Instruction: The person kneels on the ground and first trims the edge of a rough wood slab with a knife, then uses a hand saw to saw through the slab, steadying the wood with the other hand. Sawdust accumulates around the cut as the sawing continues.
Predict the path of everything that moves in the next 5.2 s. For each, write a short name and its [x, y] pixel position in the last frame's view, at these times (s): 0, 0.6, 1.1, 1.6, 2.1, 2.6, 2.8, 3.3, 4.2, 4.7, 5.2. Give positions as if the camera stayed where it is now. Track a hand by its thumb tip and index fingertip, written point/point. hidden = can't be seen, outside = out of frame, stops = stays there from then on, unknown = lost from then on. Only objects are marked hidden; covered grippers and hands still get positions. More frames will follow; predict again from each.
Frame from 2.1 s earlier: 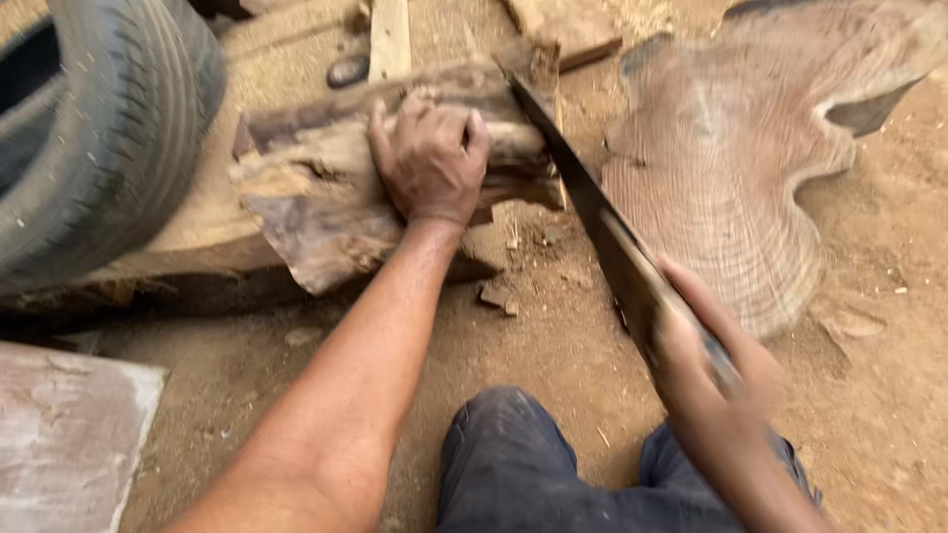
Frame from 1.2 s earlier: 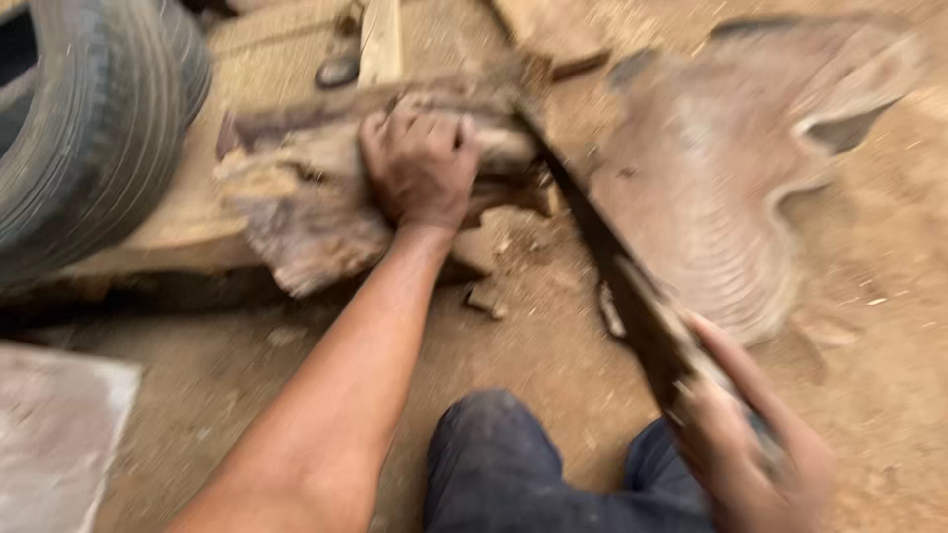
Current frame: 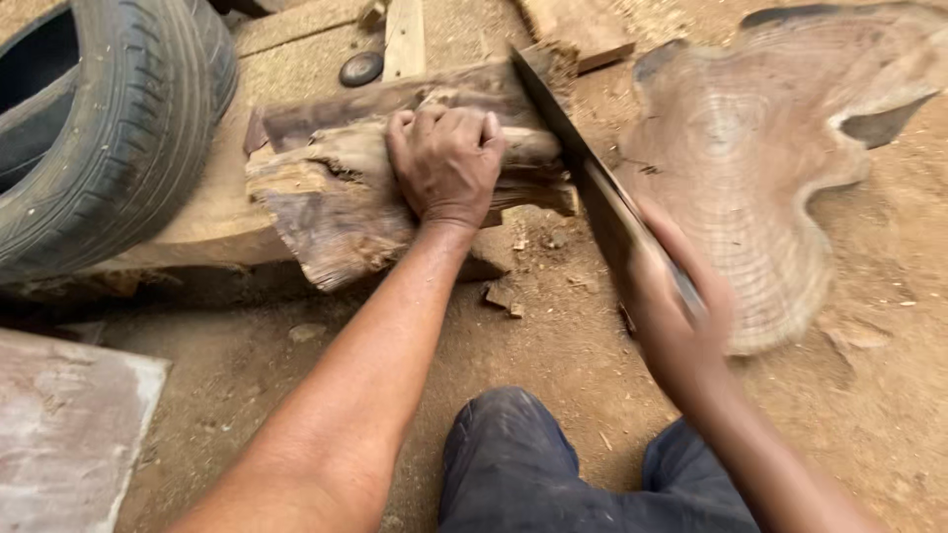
hand saw with wooden handle: [607, 204] [567, 109] [577, 132] [557, 108] [585, 171] [592, 177] [598, 197] [597, 165] [666, 264] [630, 287] [635, 310]
left hand: [484, 109]/[475, 132] [482, 107]/[473, 131] [481, 113]/[471, 129] [476, 114]/[463, 130] [474, 109]/[466, 134] [474, 113]/[465, 135] [473, 108]/[463, 123] [476, 99]/[463, 114] [481, 106]/[466, 129] [438, 120]/[421, 102] [421, 124]/[404, 99]
right hand: [651, 253]/[652, 212] [610, 159]/[605, 125] [617, 203]/[615, 165] [586, 153]/[588, 186] [641, 237]/[627, 264] [647, 228]/[633, 251] [657, 283]/[655, 278] [648, 242]/[638, 270] [747, 333]/[733, 378] [680, 355]/[668, 387] [706, 376]/[681, 388]

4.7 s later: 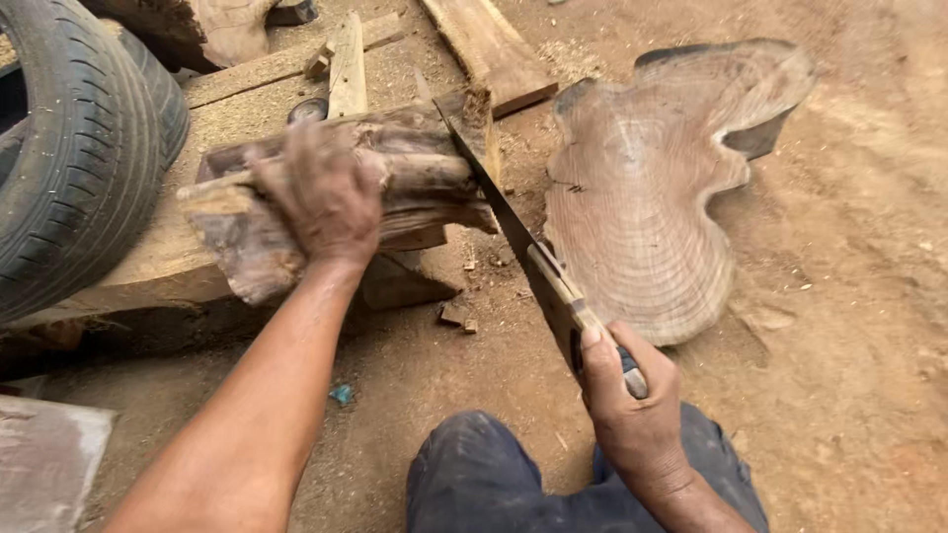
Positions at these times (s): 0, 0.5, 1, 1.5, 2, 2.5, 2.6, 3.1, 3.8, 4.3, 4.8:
hand saw with wooden handle: [548, 278] [556, 300] [587, 347] [582, 331] [577, 328] [568, 318] [531, 262] [555, 292] [475, 145] stops
right hand: [592, 331]/[588, 362] [615, 347]/[600, 363] [631, 395]/[616, 375] [618, 372]/[611, 360] [612, 374]/[595, 359] [607, 362]/[594, 357] [568, 292]/[560, 295] [573, 317]/[574, 306] [515, 174]/[509, 205] [519, 170]/[512, 204] [522, 182]/[517, 208]

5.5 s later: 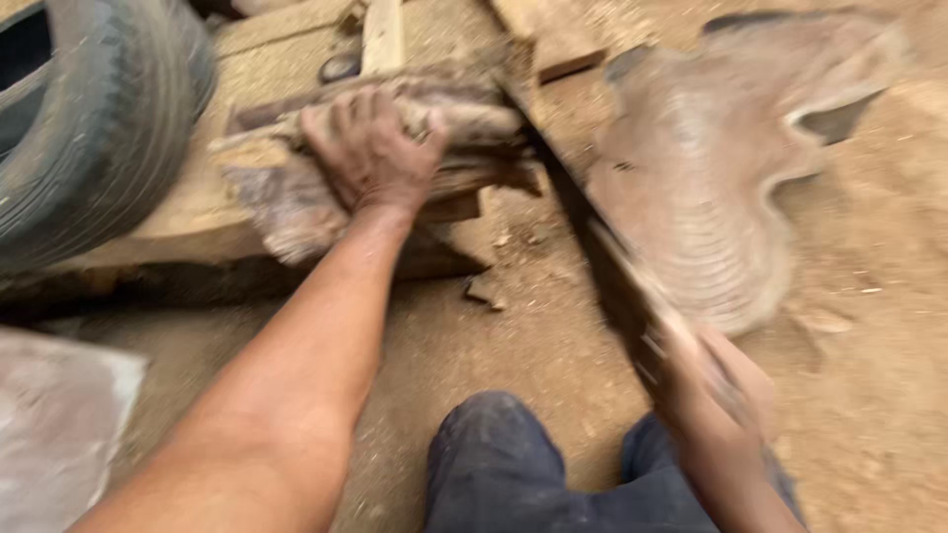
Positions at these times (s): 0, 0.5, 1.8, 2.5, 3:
hand saw with wooden handle: [616, 269] [614, 264] [550, 136] [563, 154] [545, 117]
right hand: [655, 313]/[638, 310] [671, 311]/[652, 306] [596, 160]/[585, 181] [617, 213]/[611, 235] [595, 164]/[580, 199]

